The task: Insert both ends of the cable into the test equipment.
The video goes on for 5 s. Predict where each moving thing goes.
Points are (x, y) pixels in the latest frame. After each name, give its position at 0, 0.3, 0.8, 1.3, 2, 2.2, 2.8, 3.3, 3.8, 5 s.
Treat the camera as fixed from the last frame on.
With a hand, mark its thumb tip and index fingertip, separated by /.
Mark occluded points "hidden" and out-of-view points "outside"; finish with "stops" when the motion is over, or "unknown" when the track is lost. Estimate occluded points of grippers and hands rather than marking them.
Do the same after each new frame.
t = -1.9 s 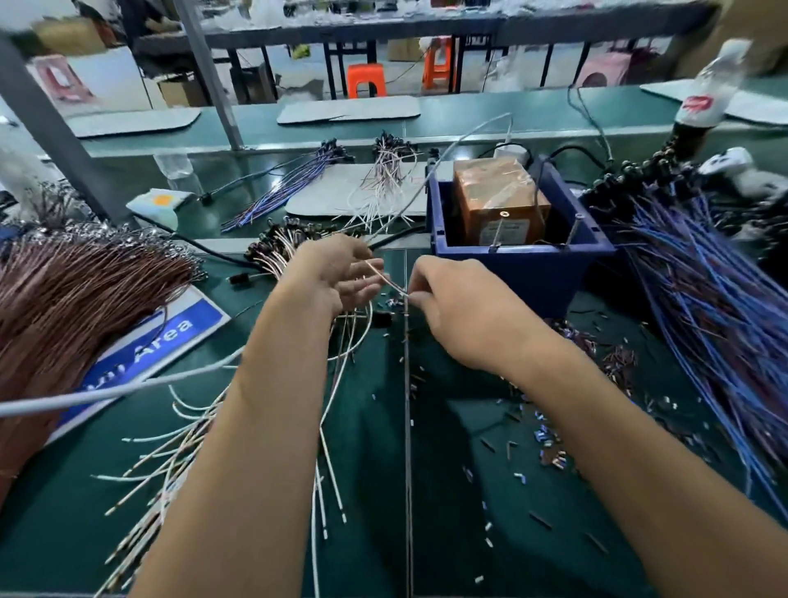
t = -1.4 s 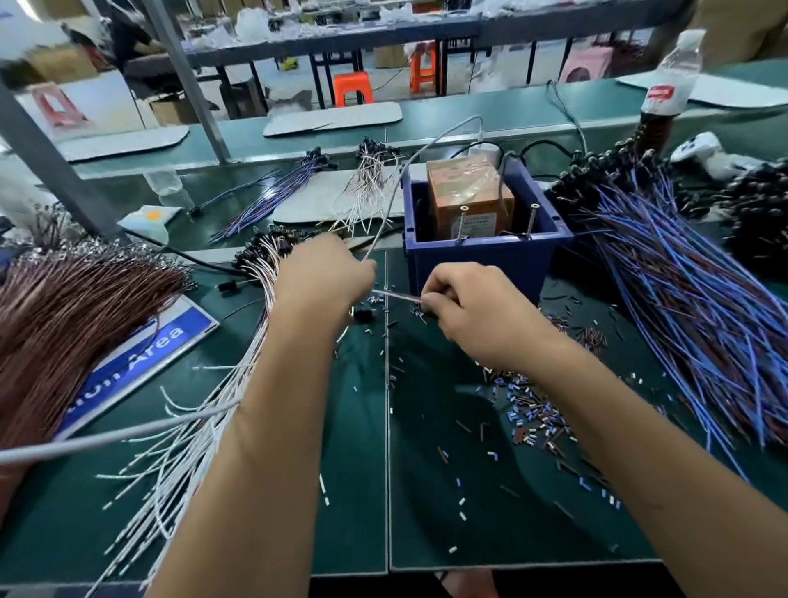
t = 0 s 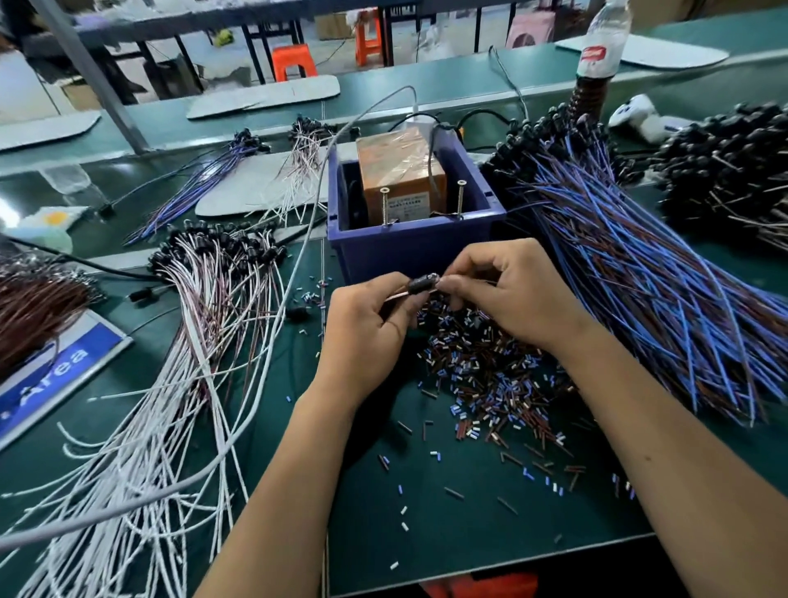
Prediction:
white and brown cable with black indicator lamp: (419, 286) (433, 289) (420, 270) (406, 298) (421, 456) (418, 430) (419, 389) (413, 396) (420, 391) (424, 389)
left hand: (419, 290)/(409, 314) (414, 294)/(403, 316) (376, 267)/(389, 283) (363, 259)/(377, 271) (406, 268)/(421, 285) (400, 266)/(402, 285) (367, 270)/(388, 246) (359, 252)/(355, 267) (359, 235)/(380, 238) (372, 220)/(392, 231)
right hand: (437, 282)/(444, 289) (448, 269)/(453, 283) (494, 279)/(477, 261) (533, 211)/(495, 230) (424, 329)/(480, 385) (437, 288)/(481, 351) (490, 215)/(493, 283) (470, 234)/(479, 302) stops

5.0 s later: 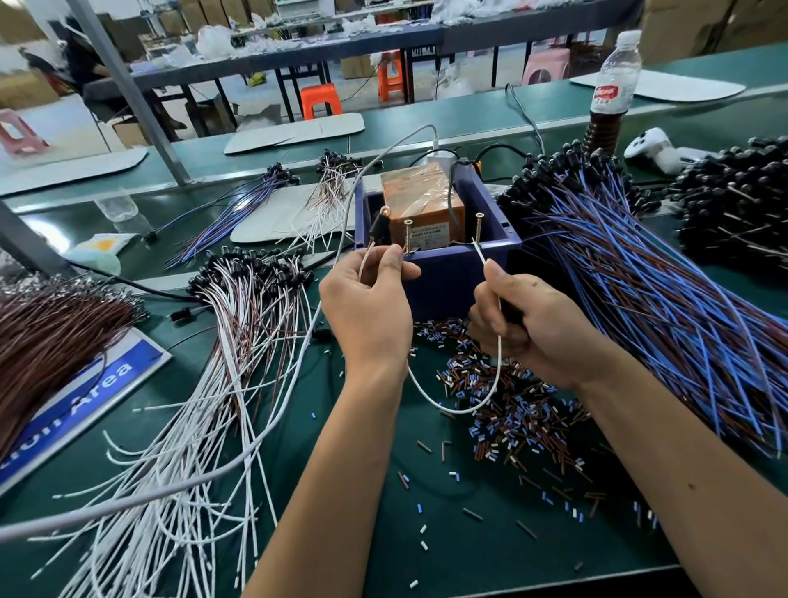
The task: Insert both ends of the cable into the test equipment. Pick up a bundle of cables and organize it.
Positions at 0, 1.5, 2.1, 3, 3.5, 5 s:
white and brown cable with black indicator lamp: (443, 409) outside outside hidden hidden hidden
white and brown cable with black indicator lamp: hidden hidden hidden hidden (295, 314) (468, 215)
left hand: (395, 248)/(414, 259) outside outside (310, 342)/(313, 363) (283, 289)/(281, 283) (377, 190)/(375, 205)
right hand: (483, 265)/(499, 329) outside outside (344, 351)/(353, 353) (301, 311)/(300, 317) (474, 214)/(474, 210)

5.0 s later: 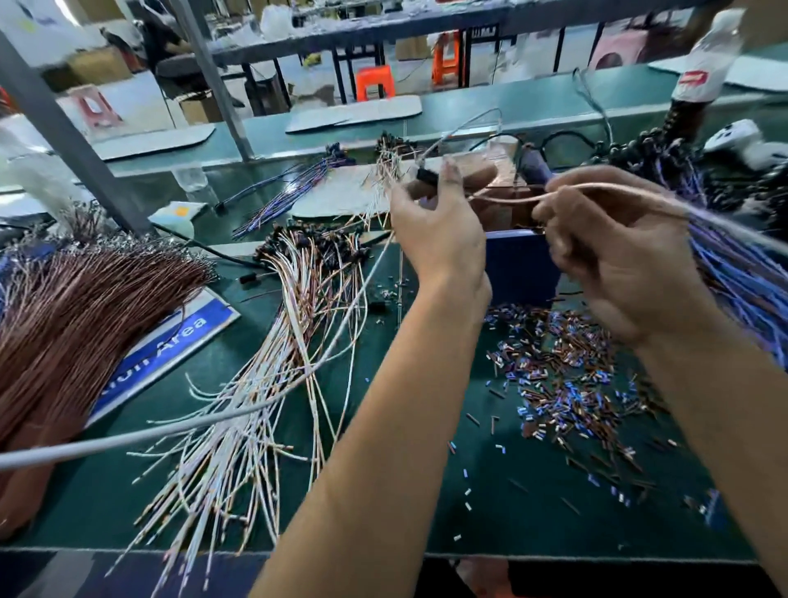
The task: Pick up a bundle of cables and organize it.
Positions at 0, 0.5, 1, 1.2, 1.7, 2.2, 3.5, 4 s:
white and brown cable with black indicator lamp: (542, 197) (578, 247) (571, 260) (552, 267) (527, 254) (541, 273) (520, 258) (504, 288)
left hand: (449, 169)/(446, 184) (539, 224)/(533, 241) (515, 289)/(508, 307) (505, 287)/(510, 311) (486, 280)/(489, 304) (508, 283)/(527, 300) (450, 246)/(471, 255) (445, 241)/(470, 251)
right hand: (552, 196)/(551, 193) (610, 216)/(590, 232) (541, 275)/(542, 273) (535, 282)/(533, 283) (576, 252)/(576, 257) (685, 216)/(660, 225) (661, 223)/(632, 220) (654, 217)/(629, 250)

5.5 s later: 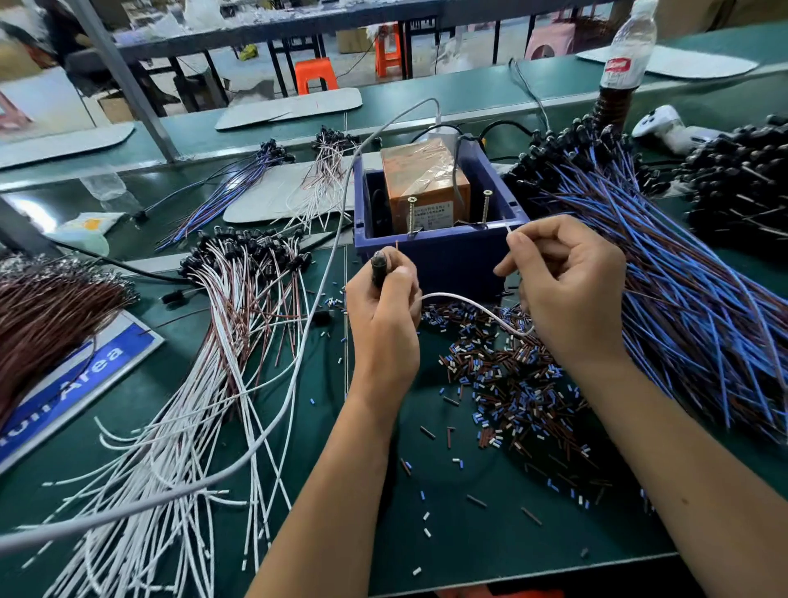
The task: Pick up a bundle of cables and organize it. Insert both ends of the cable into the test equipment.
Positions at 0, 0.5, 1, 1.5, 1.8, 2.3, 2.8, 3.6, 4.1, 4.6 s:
white and brown cable with black indicator lamp: (458, 297) (445, 271) (448, 263) (449, 263) (449, 264) (617, 217) outside outside outside hidden
left hand: (405, 273)/(411, 294) (377, 245)/(358, 236) (382, 256)/(389, 244) (397, 253)/(407, 239) (395, 253)/(404, 242) (561, 201)/(577, 186) outside outside outside outside
right hand: (521, 231)/(513, 247) (515, 221)/(504, 229) (508, 222)/(499, 229) (510, 222)/(500, 226) (509, 222)/(501, 227) (713, 187)/(694, 198) outside outside outside outside

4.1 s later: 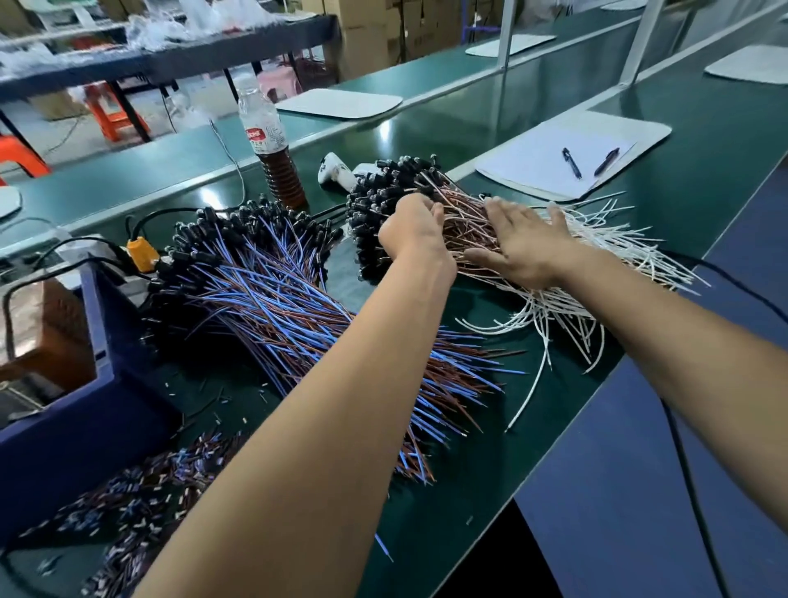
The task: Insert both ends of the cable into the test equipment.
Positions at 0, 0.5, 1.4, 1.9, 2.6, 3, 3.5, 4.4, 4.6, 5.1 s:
white and brown cable with black indicator lamp: hidden hidden hidden outside outside outside (70, 473) (56, 509) (60, 512) (57, 518)
left hand: (434, 216)/(431, 210) (386, 220)/(395, 211) outside outside unknown
right hand: (466, 251)/(488, 201) (422, 229)/(447, 196) outside outside outside outside (57, 469)/(87, 448) (62, 489)/(110, 493) (73, 493)/(122, 498) (63, 504)/(83, 498)

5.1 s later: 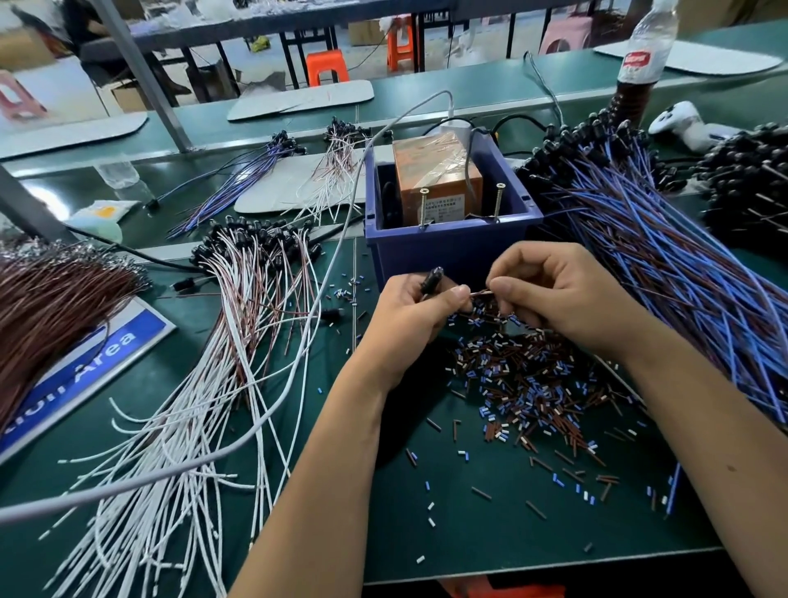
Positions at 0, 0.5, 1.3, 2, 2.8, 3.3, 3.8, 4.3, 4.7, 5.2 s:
white and brown cable with black indicator lamp: (481, 293) (493, 288) (491, 267) (475, 282) (485, 457) (478, 428) (473, 400) (482, 414) (475, 406) (472, 407)
left hand: (469, 287)/(468, 310) (474, 290)/(467, 296) (438, 268)/(432, 284) (435, 255)/(436, 268) (481, 270)/(492, 282) (423, 242)/(434, 252) (410, 252)/(444, 249) (436, 258)/(431, 265) (406, 231)/(407, 264) (407, 238)/(401, 256)
right hand: (493, 285)/(490, 290) (497, 267)/(500, 283) (534, 244)/(528, 260) (614, 211)/(581, 220) (480, 363)/(538, 421) (510, 309)/(545, 368) (514, 252)/(529, 313) (502, 256)/(517, 319) (499, 257)/(513, 319) (495, 263)/(511, 324)

